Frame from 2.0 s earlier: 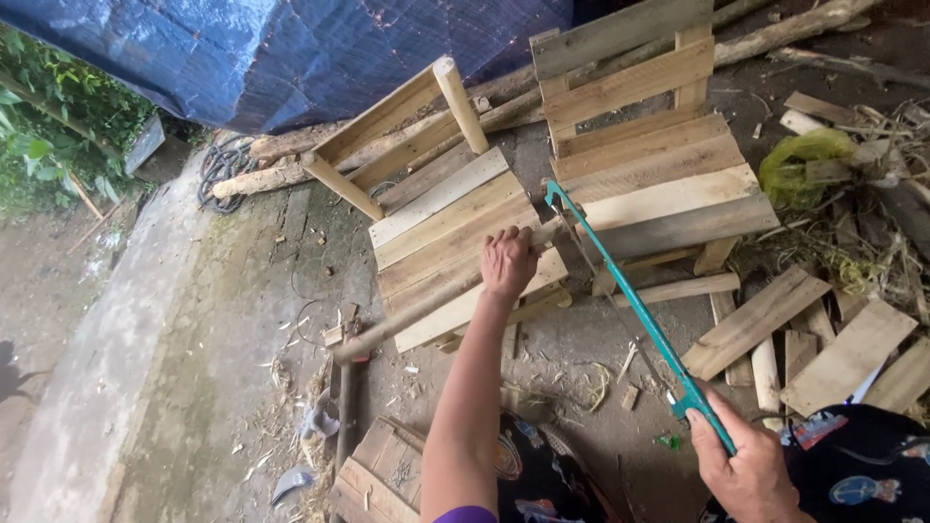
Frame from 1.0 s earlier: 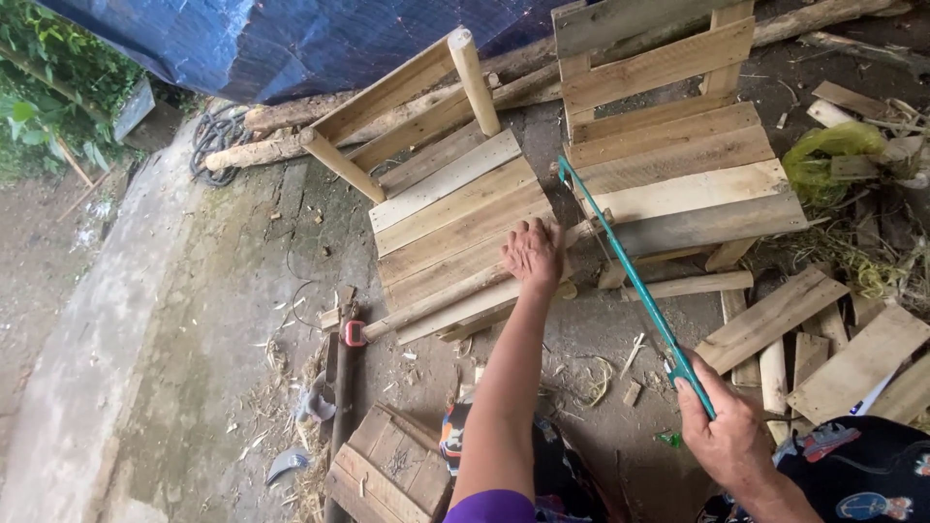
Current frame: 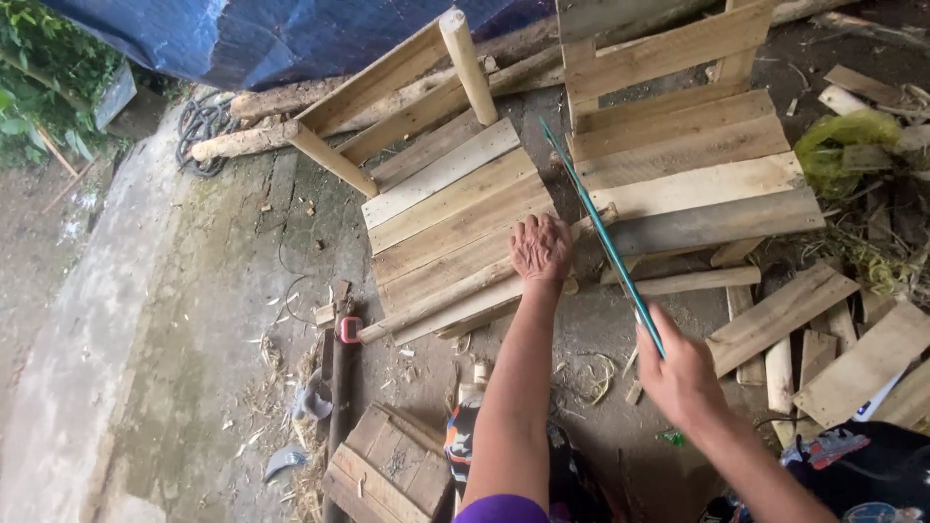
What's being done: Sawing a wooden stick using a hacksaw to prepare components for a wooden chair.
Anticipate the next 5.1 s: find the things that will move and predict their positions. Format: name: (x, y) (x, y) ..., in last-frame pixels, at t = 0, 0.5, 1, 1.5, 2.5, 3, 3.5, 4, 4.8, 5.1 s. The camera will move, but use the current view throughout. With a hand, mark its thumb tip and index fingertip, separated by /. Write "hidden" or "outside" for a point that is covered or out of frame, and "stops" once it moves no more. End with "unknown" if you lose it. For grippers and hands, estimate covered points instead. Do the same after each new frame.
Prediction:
teal hacksaw: (604, 237) (653, 307) (682, 323) (649, 281) (612, 213) (666, 303) (592, 188) (655, 278) (644, 258) (598, 195)
right hand: (636, 330)/(634, 318) (700, 419)/(696, 374) (742, 452)/(743, 409) (701, 386)/(694, 351) (651, 301)/(650, 280) (723, 428)/(723, 390) (635, 272)/(631, 263) (714, 381)/(704, 352) (694, 355)/(685, 339) (640, 285)/(635, 278)

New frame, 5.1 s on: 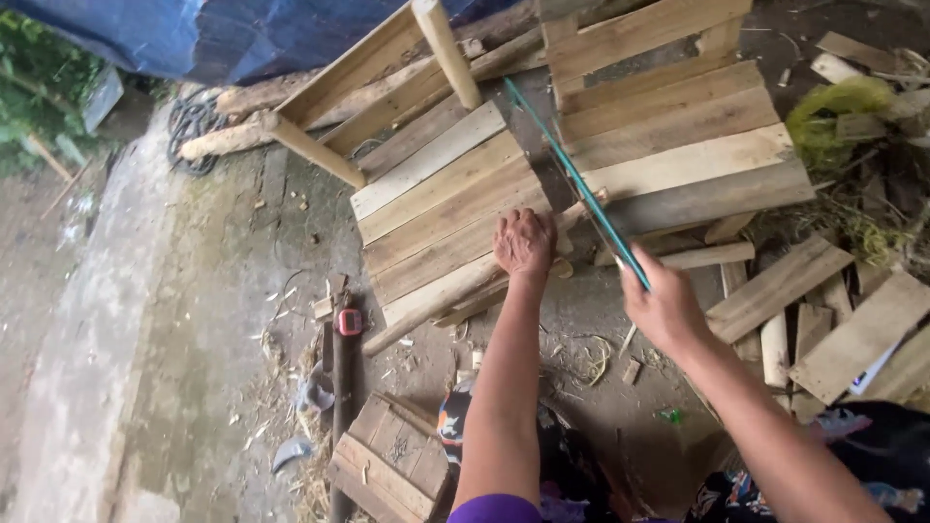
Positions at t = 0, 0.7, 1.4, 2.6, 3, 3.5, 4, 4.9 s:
teal hacksaw: (580, 182) (568, 167) (587, 175) (666, 305) (589, 168) (662, 301) (619, 220) (641, 251)
right hand: (624, 271)/(619, 264) (604, 244)/(603, 230) (619, 259)/(622, 247) (720, 424)/(724, 388) (625, 255)/(628, 241) (713, 412)/(710, 380) (653, 314)/(654, 295) (692, 360)/(686, 321)

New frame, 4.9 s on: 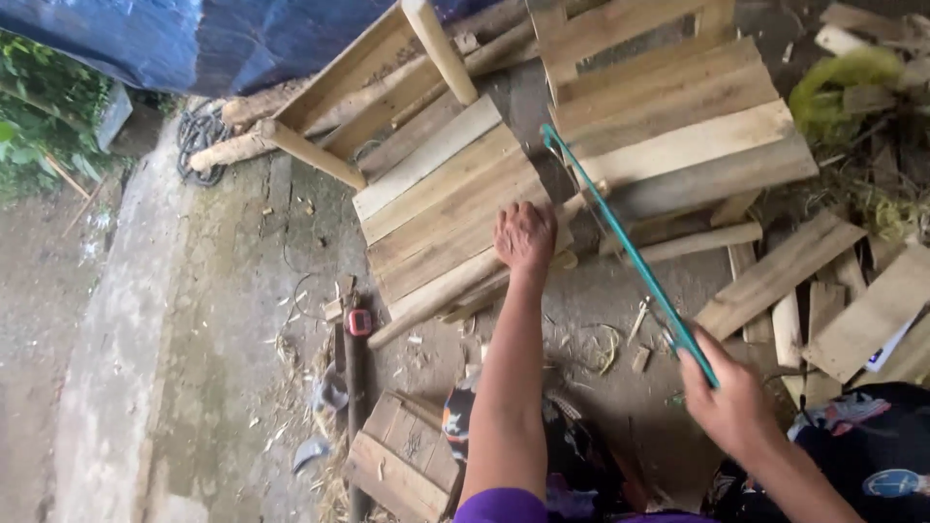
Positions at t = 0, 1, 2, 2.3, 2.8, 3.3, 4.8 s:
teal hacksaw: (632, 253) (664, 306) (594, 198) (598, 209) (604, 216) (657, 293) (617, 233)
right hand: (688, 361)/(681, 322) (714, 422)/(722, 389) (642, 289)/(635, 267) (641, 304)/(633, 291) (646, 305)/(644, 286) (709, 410)/(707, 377) (666, 333)/(658, 300)

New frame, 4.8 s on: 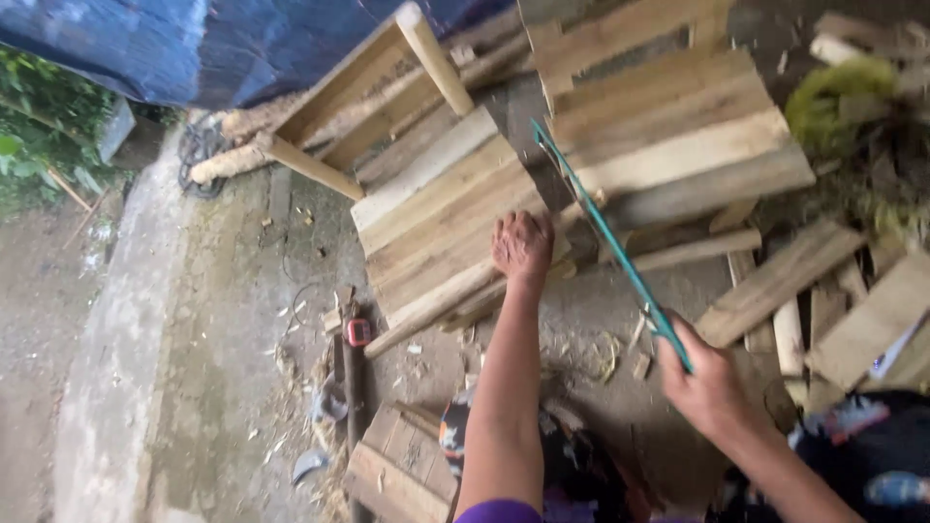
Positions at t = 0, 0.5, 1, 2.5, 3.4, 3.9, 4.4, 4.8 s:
teal hacksaw: (615, 244) (658, 289) (672, 308) (669, 317) (687, 287) (668, 297) (660, 294) (648, 283)
round wooden stick: (485, 275) (487, 279) (486, 273) (479, 300) (485, 278) (487, 281) (481, 272) (478, 277)
left hand: (541, 216)/(531, 228) (537, 213)/(531, 226) (544, 220)/(537, 227) (550, 249)/(532, 257) (543, 242)/(534, 219) (547, 246)/(545, 222) (546, 238)/(552, 220) (551, 233)/(542, 227)
right hand: (666, 345)/(657, 311) (725, 400)/(720, 359) (736, 429)/(734, 382) (736, 440)/(738, 399) (751, 436)/(750, 397) (730, 427)/(730, 387) (718, 417)/(718, 379) (704, 401)/(706, 360)

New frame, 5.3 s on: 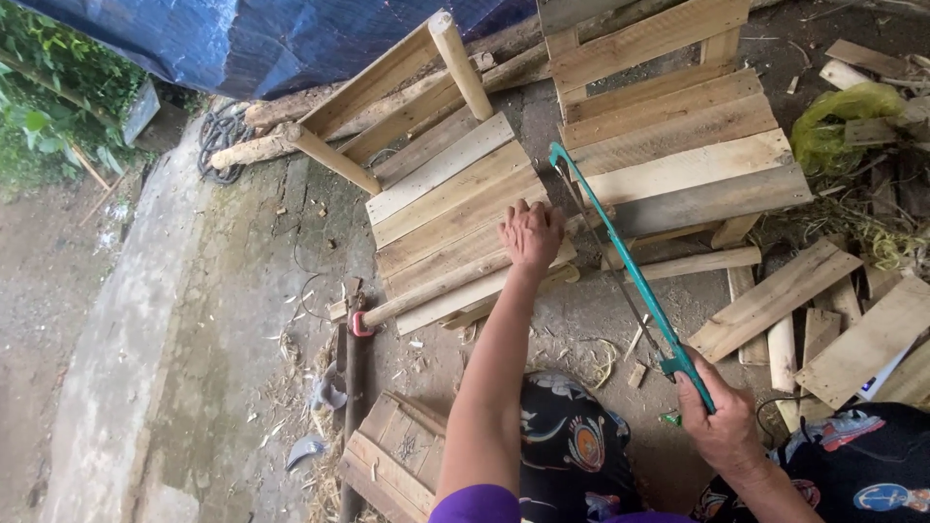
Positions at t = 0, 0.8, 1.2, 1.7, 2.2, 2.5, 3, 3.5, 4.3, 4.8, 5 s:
teal hacksaw: (635, 272) (628, 260) (613, 230) (630, 262) (606, 261) (618, 247) (641, 240) (638, 232) (622, 247) (641, 275) (602, 212)
left hand: (556, 211)/(546, 219) (553, 211)/(545, 218) (553, 210)/(547, 218) (556, 211)/(548, 219) (557, 211)/(549, 220) (557, 212)/(550, 219) (562, 239)/(559, 219) (562, 232)/(565, 207) (552, 211)/(547, 217) stops
right hand: (679, 379)/(682, 346) (669, 368)/(671, 337) (647, 327)/(647, 309) (661, 365)/(661, 340) (641, 352)/(639, 317) (654, 346)/(650, 321) (683, 336)/(682, 314) (675, 333)/(676, 308) (663, 343)/(662, 316) (691, 387)/(689, 346) (645, 295)/(637, 278)

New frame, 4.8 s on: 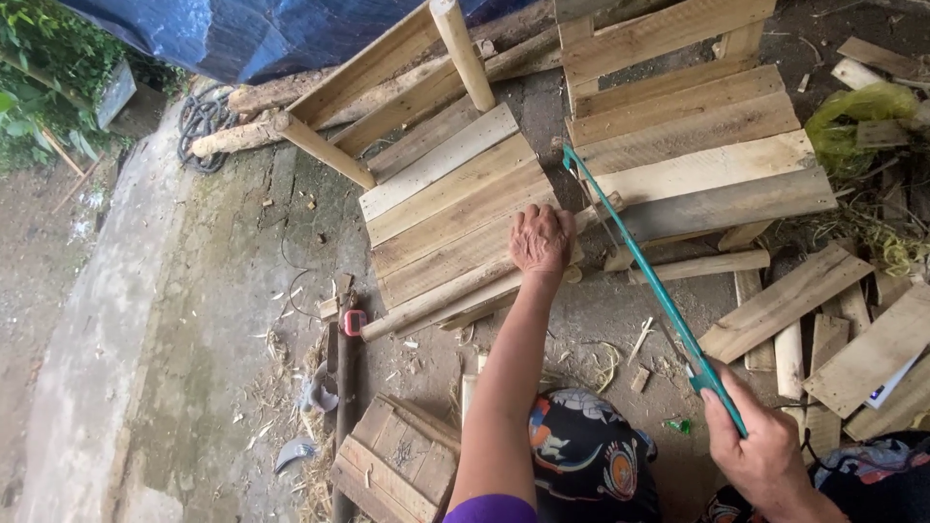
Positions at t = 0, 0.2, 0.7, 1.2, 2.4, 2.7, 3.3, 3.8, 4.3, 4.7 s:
teal hacksaw: (654, 283) (613, 217) (669, 325) (594, 183) (654, 301) (595, 179) (609, 205) (669, 312) (605, 204) (625, 236)
right hand: (708, 401)/(706, 359) (658, 305)/(649, 287) (728, 453)/(727, 409) (633, 274)/(632, 281) (697, 408)/(693, 382) (632, 264)/(631, 249) (650, 306)/(644, 293) (726, 441)/(729, 406) (642, 302)/(643, 283) (661, 329)/(664, 306)

